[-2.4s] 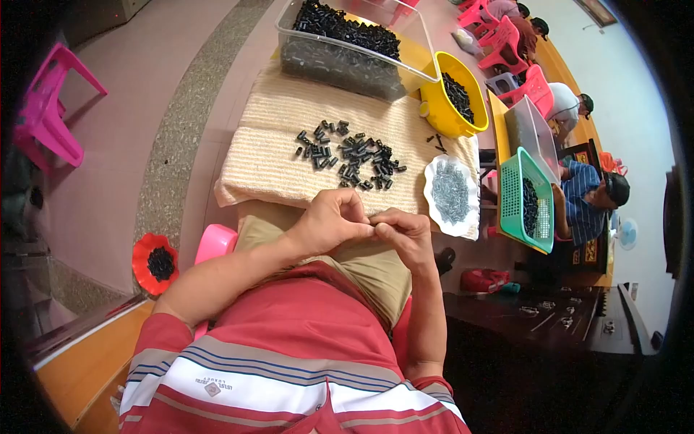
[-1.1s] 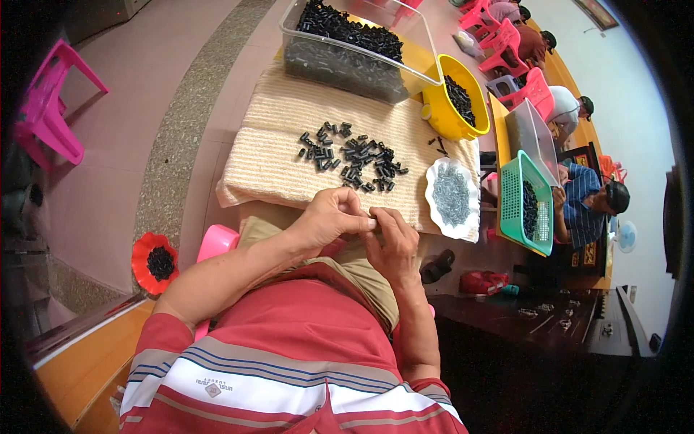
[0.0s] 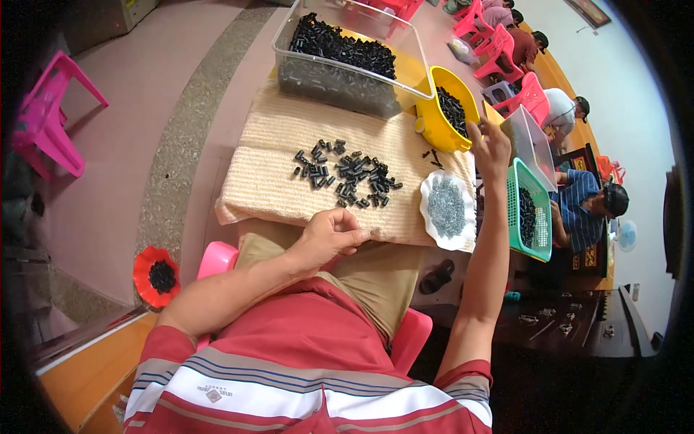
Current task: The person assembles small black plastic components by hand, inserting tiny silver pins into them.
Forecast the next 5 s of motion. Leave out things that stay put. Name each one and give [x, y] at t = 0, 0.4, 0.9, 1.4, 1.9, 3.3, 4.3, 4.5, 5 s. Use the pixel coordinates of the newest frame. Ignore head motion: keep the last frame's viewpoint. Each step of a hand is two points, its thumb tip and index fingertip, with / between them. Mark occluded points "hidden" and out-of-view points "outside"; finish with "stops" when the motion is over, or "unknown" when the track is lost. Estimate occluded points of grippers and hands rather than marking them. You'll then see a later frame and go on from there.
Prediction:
small black plastic component: hidden hidden hidden hidden hidden [378, 179] [370, 227] [370, 227] [369, 233]
left hand: [365, 233]/[358, 232] [372, 237]/[363, 236] [374, 241]/[365, 239] [373, 237]/[365, 236] [372, 239]/[363, 238] [368, 227]/[361, 227] [364, 222]/[362, 216] [365, 226]/[363, 219] [367, 235]/[365, 230]
right hand: [468, 127]/[477, 122] [362, 173]/[362, 156] [344, 172]/[347, 165] [359, 164]/[361, 158] [408, 169]/[408, 164] [382, 186]/[380, 176] [367, 237]/[372, 229] [365, 239]/[371, 229] [363, 247]/[370, 237]

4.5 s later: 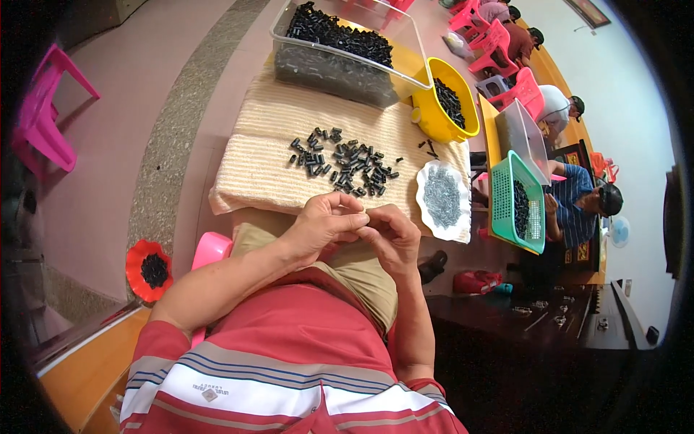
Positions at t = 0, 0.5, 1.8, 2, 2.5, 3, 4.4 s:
left hand: [361, 216]/[359, 209] [363, 225]/[361, 220] [360, 224]/[357, 214] [359, 226]/[353, 216] [359, 224]/[352, 215] [361, 228]/[354, 220] [365, 231]/[358, 222]
right hand: [361, 229]/[368, 219] [359, 237]/[366, 227] [357, 238]/[363, 219] [357, 236]/[364, 217] [357, 235]/[363, 220] [427, 205]/[433, 194] [435, 201]/[436, 199]

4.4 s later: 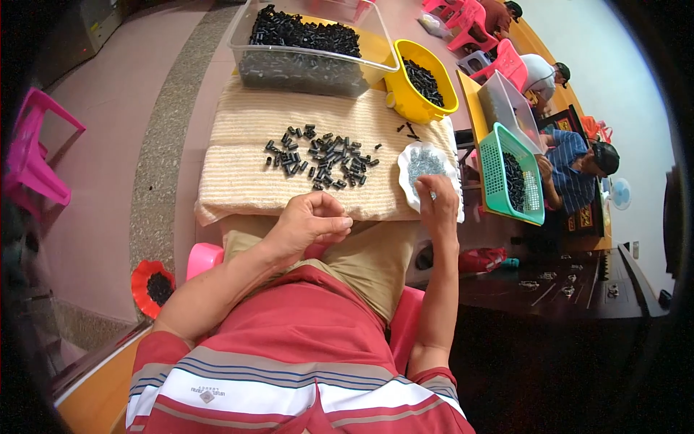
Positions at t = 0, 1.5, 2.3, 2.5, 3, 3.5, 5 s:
short black plastic cap: [377, 146] [377, 146] [379, 141] [381, 145] [363, 197] [357, 213] hidden
right hand: [419, 183]/[421, 181] [354, 227]/[351, 215] [381, 147]/[384, 141] [384, 151]/[388, 145] [370, 196]/[367, 192] [359, 214]/[358, 213] [357, 221]/[355, 221]

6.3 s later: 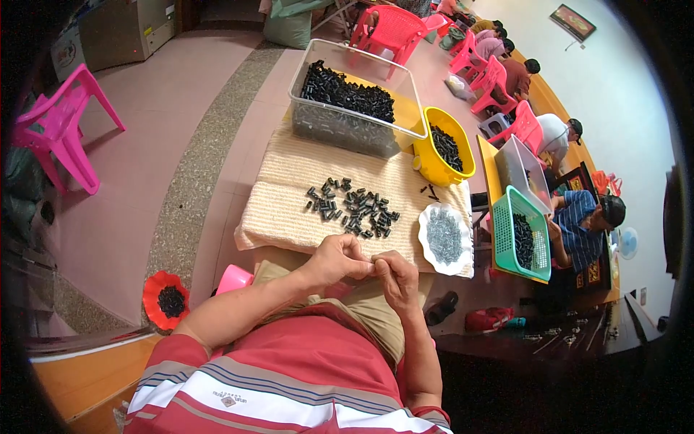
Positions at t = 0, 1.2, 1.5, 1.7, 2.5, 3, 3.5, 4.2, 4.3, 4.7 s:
small black plastic component: [373, 263] [373, 259] [376, 260] [380, 260] [464, 199] hidden hidden hidden hidden hidden
right hand: [377, 263]/[375, 261] [368, 270]/[373, 252] [369, 269]/[377, 252] [377, 266]/[386, 250] [453, 204]/[467, 190] [468, 156]/[479, 152] [401, 223]/[401, 210] [394, 222]/[394, 214] [393, 214]/[394, 203] [385, 210]/[387, 202]

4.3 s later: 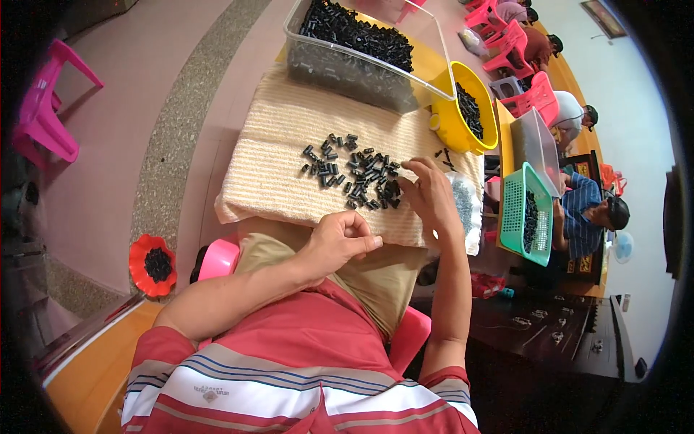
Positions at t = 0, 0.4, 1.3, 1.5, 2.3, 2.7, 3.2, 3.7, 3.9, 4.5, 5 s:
small black plastic component: hidden [390, 168] [378, 229] [378, 231] [380, 232] [376, 234] [375, 234] [374, 231] [375, 231] stops
left hand: [380, 241]/[369, 239] [379, 239]/[369, 238] [375, 230]/[370, 221] [377, 233]/[371, 228] [376, 238]/[372, 229] [376, 242]/[371, 230] [373, 238]/[367, 227] [372, 234]/[370, 226] [372, 235]/[369, 227] [373, 240]/[369, 231] [374, 241]/[370, 234]
right hand: [404, 181]/[405, 168] [394, 173]/[396, 164] [375, 239]/[380, 228] [374, 243]/[380, 233] [382, 240]/[382, 227] [372, 250]/[378, 233] [371, 246]/[380, 233] [447, 234]/[455, 225] [449, 235]/[456, 223] [452, 224]/[452, 222] [451, 227]/[453, 222]

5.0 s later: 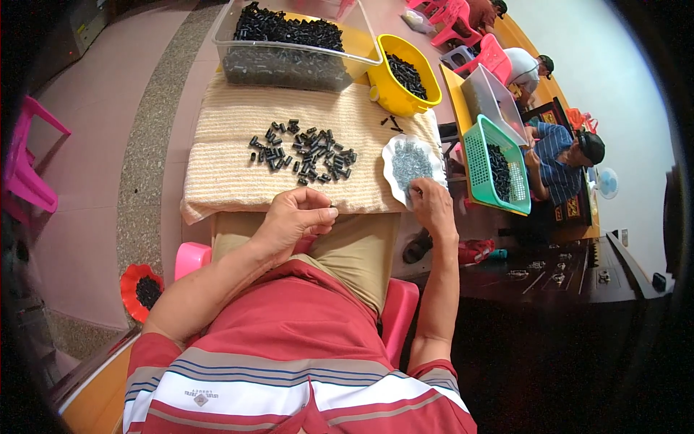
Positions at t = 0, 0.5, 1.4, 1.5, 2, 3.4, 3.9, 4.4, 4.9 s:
small black plastic component: [333, 207] [333, 209] [335, 211] [334, 211] hidden [338, 211] [340, 213] [344, 216] [346, 223]
right hand: [415, 189]/[416, 185] [416, 188]/[415, 185] [412, 184]/[413, 182] [413, 185]/[414, 178] [405, 181]/[407, 174] [411, 176]/[415, 176] [373, 196]/[371, 200] [350, 215]/[347, 217] [349, 220]/[349, 222]

